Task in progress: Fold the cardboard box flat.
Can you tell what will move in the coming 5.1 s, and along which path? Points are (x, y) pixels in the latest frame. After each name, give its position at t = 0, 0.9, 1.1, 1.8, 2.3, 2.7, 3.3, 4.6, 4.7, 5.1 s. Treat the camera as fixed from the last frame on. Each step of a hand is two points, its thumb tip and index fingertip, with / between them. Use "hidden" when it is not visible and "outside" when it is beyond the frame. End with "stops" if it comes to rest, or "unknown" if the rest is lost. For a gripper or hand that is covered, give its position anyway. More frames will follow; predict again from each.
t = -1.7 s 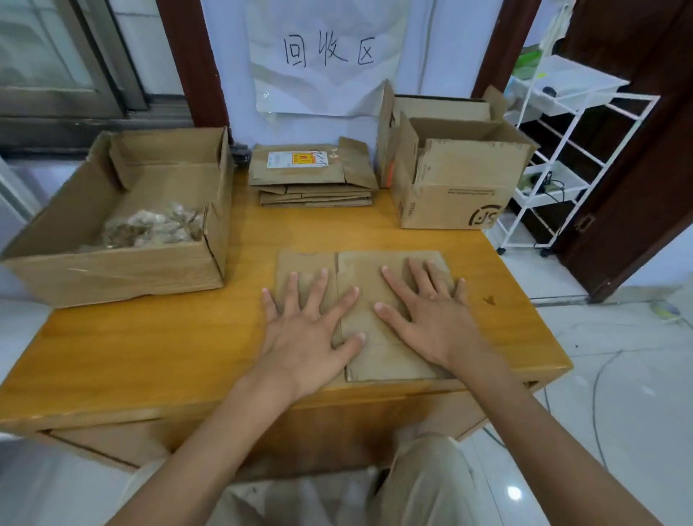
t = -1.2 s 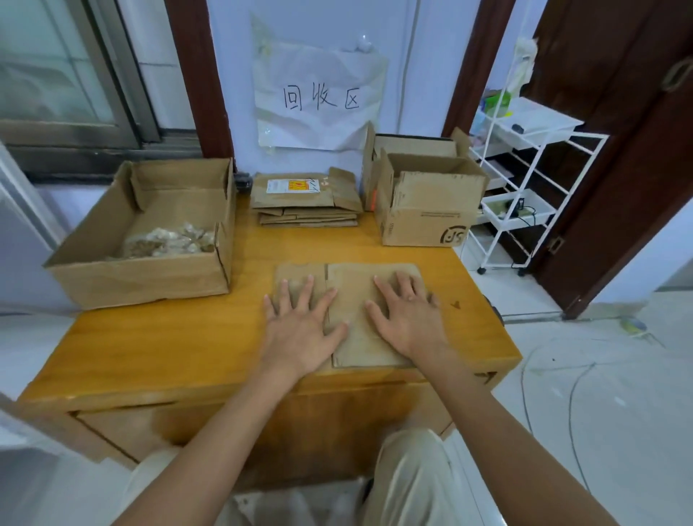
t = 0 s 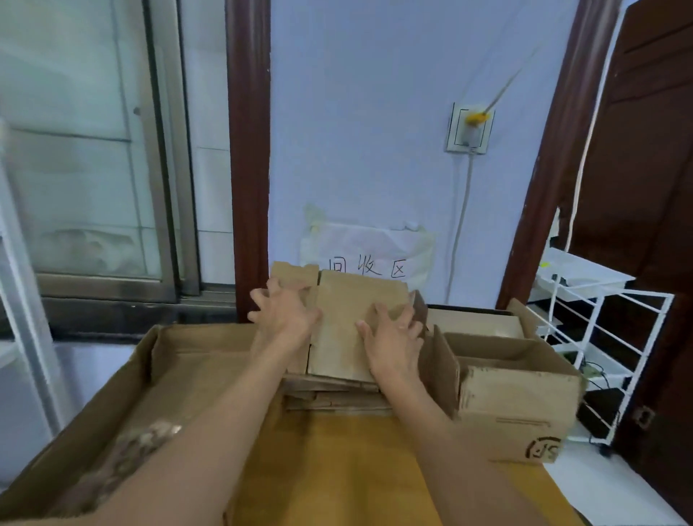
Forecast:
flattened plain cardboard box: (338, 325) (341, 385) (339, 384) (343, 383) (340, 385) (337, 386) (342, 368) (344, 380) stops
left hand: (319, 309)/(305, 288) (342, 371)/(327, 354) (341, 372)/(326, 357) (335, 364)/(310, 354) (319, 358)/(304, 346) (320, 367)/(316, 351) (330, 381)/(333, 363) (340, 438)/(338, 395) (340, 430)/(338, 394) (343, 416)/(331, 384)
right hand: (362, 321)/(376, 308) (352, 374)/(360, 355) (350, 376)/(358, 356) (349, 374)/(359, 359) (340, 375)/(355, 359) (343, 376)/(355, 358) (352, 361)/(367, 356) (371, 436)/(359, 398) (372, 433)/(358, 396) (375, 425)/(365, 396)

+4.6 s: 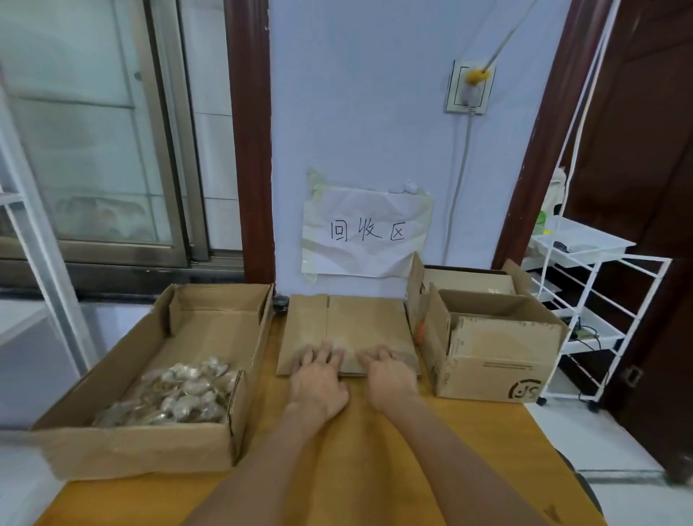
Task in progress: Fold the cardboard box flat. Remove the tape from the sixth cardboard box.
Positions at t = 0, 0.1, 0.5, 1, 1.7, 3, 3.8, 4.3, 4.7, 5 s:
flattened plain cardboard box: (348, 334) (350, 333) (352, 333) (366, 337) (350, 367) stops
SF Express cardboard box: (493, 345) (493, 345) (493, 345) (489, 354) (510, 367) (442, 366) (352, 474) (408, 494) (410, 494) (387, 512)
left hand: (343, 382)/(342, 346) (344, 374)/(342, 345) (346, 363)/(335, 337) (391, 361)/(386, 318) (433, 422)/(422, 372) outside/(340, 376) outside/(384, 403) outside/(473, 412) outside/(476, 426) outside/(451, 433)
right hand: (372, 380)/(361, 349) (372, 378)/(360, 347) (375, 371)/(367, 347) (469, 299)/(471, 278) (471, 398)/(468, 386) (572, 403)/(532, 366) (487, 475)/(437, 448) (517, 488)/(519, 475) (527, 480)/(586, 500) (508, 467)/(544, 524)

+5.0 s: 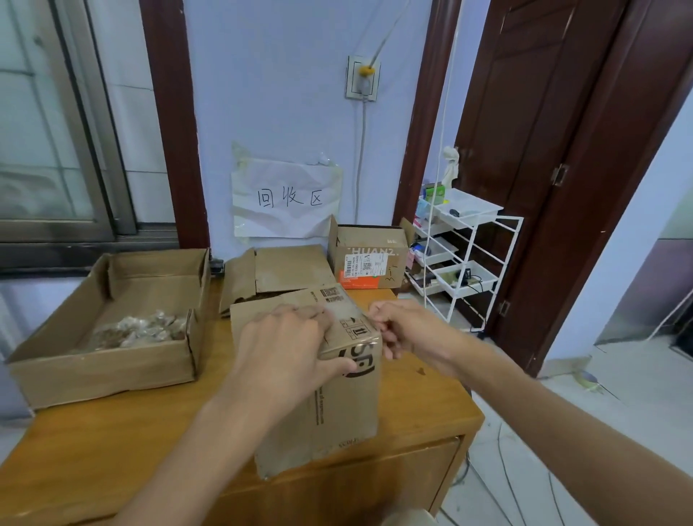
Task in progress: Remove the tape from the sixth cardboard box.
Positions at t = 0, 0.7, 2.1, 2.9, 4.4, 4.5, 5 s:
SF Express cardboard box: (310, 377) (304, 378) (307, 378) (304, 377) (354, 378) (355, 378) (347, 358)
left hand: (364, 354)/(337, 299) (360, 366)/(333, 306) (363, 368)/(333, 307) (359, 369)/(329, 308) (289, 312)/(280, 333) (284, 316)/(277, 336) (289, 300)/(281, 342)
right hand: (371, 316)/(384, 333) (352, 317)/(366, 320) (357, 319)/(371, 334) (343, 311)/(363, 322) (303, 299)/(305, 302) (296, 304)/(301, 306) (301, 327)/(296, 305)

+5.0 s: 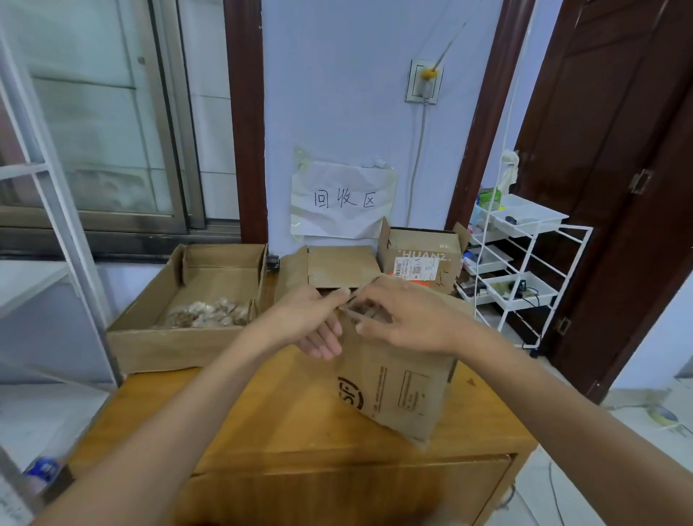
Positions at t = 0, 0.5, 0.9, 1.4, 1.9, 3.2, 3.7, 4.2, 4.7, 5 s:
SF Express cardboard box: (401, 358) (403, 358) (402, 359) (401, 359) (401, 361) (354, 381) (354, 372) stops
left hand: (347, 296)/(337, 336) (333, 323)/(333, 333) (354, 317)/(337, 334) (328, 325)/(320, 331) (350, 310)/(338, 315) (415, 345)/(376, 306) (394, 347)/(375, 305) stops
right hand: (357, 324)/(353, 303) (366, 342)/(355, 307) (367, 343)/(357, 309) (366, 345)/(357, 310) (366, 345)/(357, 310) (424, 330)/(427, 341) (417, 358)/(409, 340) (425, 351)/(437, 349) (423, 355)/(407, 327) (424, 357)/(421, 363)

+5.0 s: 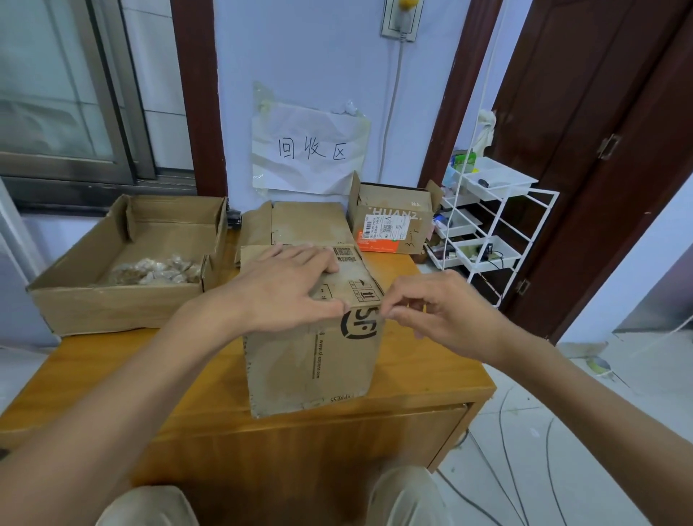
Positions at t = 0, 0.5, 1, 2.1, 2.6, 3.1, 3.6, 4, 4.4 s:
left hand: (349, 302)/(338, 264) (350, 304)/(338, 267) (358, 306)/(366, 269) (353, 306)/(370, 293) stops
right hand: (386, 312)/(383, 318) (391, 312)/(377, 271) (356, 261)/(374, 226) (367, 276)/(371, 277) (357, 274)/(361, 273) (348, 273)/(352, 270) (356, 269)/(363, 271) (344, 273)/(351, 266) (370, 250)/(372, 260)

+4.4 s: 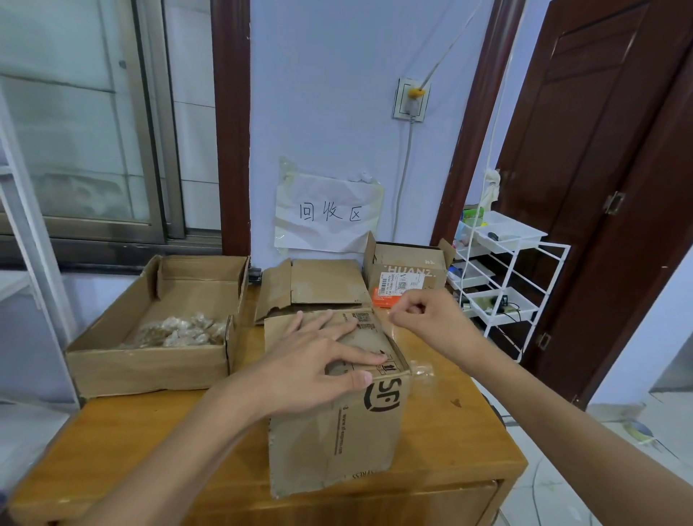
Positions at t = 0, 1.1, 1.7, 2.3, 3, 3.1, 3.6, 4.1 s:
SF Express cardboard box: (336, 399) (341, 406) (349, 423) (285, 464) (331, 369) (321, 381) (324, 389) (333, 395)
left hand: (377, 375)/(391, 357) (390, 410)/(406, 377) (382, 515)/(403, 466) (321, 381)/(317, 349) (365, 354)/(358, 315) (365, 383)/(360, 339) (365, 391)/(335, 363) (379, 416)/(359, 389)
right hand: (391, 316)/(393, 325) (423, 374)/(401, 430) (419, 369)/(366, 441) (352, 383)/(359, 394) (379, 375)/(390, 312) (367, 410)/(394, 338) (379, 373)/(387, 358) (403, 373)/(417, 373)

